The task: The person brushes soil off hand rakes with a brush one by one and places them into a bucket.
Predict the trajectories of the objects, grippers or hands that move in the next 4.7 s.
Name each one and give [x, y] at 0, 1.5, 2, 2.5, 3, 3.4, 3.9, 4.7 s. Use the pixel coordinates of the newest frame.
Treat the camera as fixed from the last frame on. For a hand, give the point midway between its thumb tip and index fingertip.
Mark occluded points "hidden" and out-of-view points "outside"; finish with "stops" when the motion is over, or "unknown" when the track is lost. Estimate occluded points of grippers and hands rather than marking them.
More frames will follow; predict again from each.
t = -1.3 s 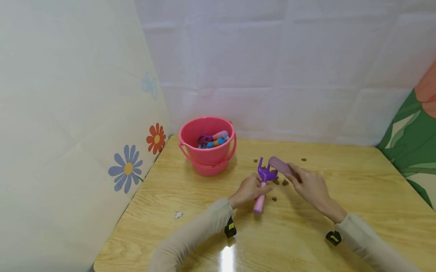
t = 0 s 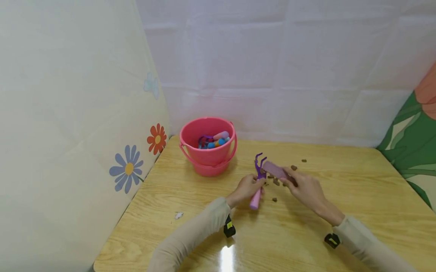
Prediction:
purple hand rake with pink handle: [259, 183] [263, 185] [264, 186] [263, 186] [259, 184] [260, 182] [258, 172] [253, 159]
mauve cleaning brush: [277, 172] [278, 168] [276, 163] [278, 163] [283, 167] [286, 168] [288, 169] [290, 182]
left hand: [267, 183] [270, 186] [271, 187] [270, 187] [266, 184] [266, 182] [263, 173] [260, 160]
right hand: [285, 175] [286, 171] [283, 167] [285, 167] [289, 170] [294, 171] [296, 173] [297, 185]

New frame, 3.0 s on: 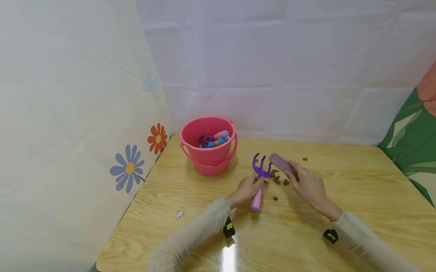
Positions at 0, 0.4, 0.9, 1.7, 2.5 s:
purple hand rake with pink handle: [260, 183] [260, 181] [258, 171] [253, 158] [231, 143]
mauve cleaning brush: [283, 165] [286, 167] [289, 168] [291, 181] [290, 182]
left hand: [267, 183] [266, 181] [263, 172] [260, 159] [235, 141]
right hand: [290, 169] [294, 170] [297, 172] [298, 184] [296, 186]

